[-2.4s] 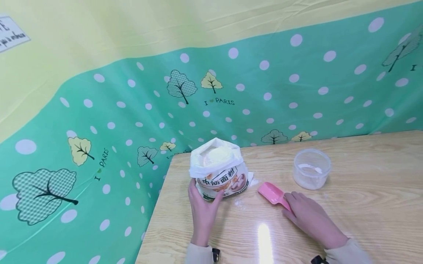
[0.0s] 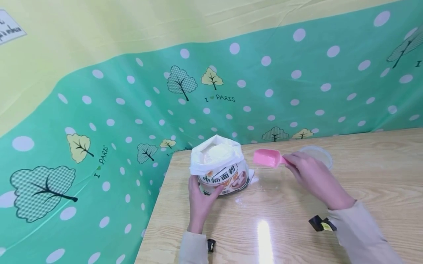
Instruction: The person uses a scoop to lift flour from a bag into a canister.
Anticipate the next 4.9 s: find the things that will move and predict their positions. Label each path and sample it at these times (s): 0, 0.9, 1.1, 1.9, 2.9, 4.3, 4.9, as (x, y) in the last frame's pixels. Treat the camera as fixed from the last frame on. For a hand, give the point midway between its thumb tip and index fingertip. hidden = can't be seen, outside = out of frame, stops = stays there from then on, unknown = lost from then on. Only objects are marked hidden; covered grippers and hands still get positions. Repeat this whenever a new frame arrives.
pink plastic scoop: (270, 158) (256, 146) (253, 145) (243, 144) (235, 146) (228, 149) (226, 150)
right hand: (283, 164) (268, 149) (265, 148) (254, 141) (241, 144) (232, 147) (229, 151)

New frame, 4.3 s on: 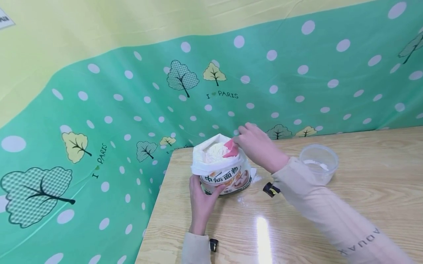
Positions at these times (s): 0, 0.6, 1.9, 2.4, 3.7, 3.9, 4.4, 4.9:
pink plastic scoop: (231, 148) (229, 149) (223, 150) (220, 151) (219, 151) (219, 151) (222, 150) (223, 148)
right hand: (235, 146) (232, 150) (222, 151) (220, 149) (226, 147) (227, 146) (230, 145) (232, 144)

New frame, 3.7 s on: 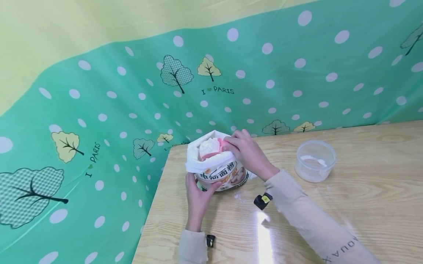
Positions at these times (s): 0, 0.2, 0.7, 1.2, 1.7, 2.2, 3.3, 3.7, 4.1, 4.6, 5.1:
pink plastic scoop: (214, 149) (214, 149) (216, 148) (218, 145) (222, 144) (226, 141) (237, 139) (242, 140) (248, 140) (256, 141) (263, 142)
right hand: (221, 144) (222, 144) (225, 143) (227, 142) (232, 140) (236, 138) (248, 137) (254, 138) (261, 139) (269, 140) (279, 142)

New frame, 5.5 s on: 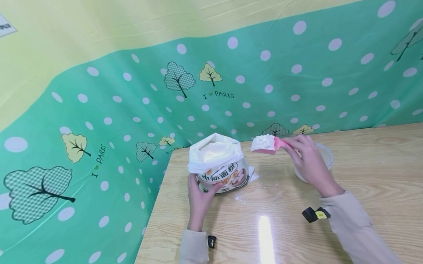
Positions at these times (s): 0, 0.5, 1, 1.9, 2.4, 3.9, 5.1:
pink plastic scoop: (267, 144) (275, 145) (284, 146) (298, 148) (306, 150) (324, 151) (331, 153)
right hand: (281, 144) (290, 145) (301, 148) (316, 149) (324, 152) (346, 152) (350, 150)

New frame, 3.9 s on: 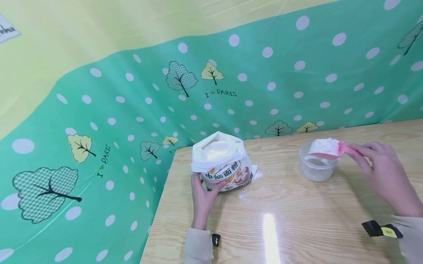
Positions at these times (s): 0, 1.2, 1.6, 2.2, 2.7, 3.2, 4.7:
pink plastic scoop: (329, 149) (335, 151) (335, 150) (335, 150) (334, 150) (331, 148) (314, 138)
right hand: (351, 149) (355, 147) (353, 147) (353, 144) (348, 147) (346, 147) (330, 134)

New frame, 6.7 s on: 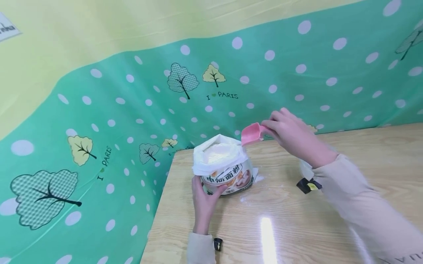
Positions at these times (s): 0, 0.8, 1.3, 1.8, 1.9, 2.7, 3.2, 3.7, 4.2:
pink plastic scoop: (252, 133) (241, 138) (237, 139) (232, 142) (231, 143) (222, 147) (219, 149) (217, 151) (215, 154)
right hand: (261, 130) (246, 134) (241, 133) (236, 137) (235, 138) (226, 143) (221, 143) (216, 146) (215, 150)

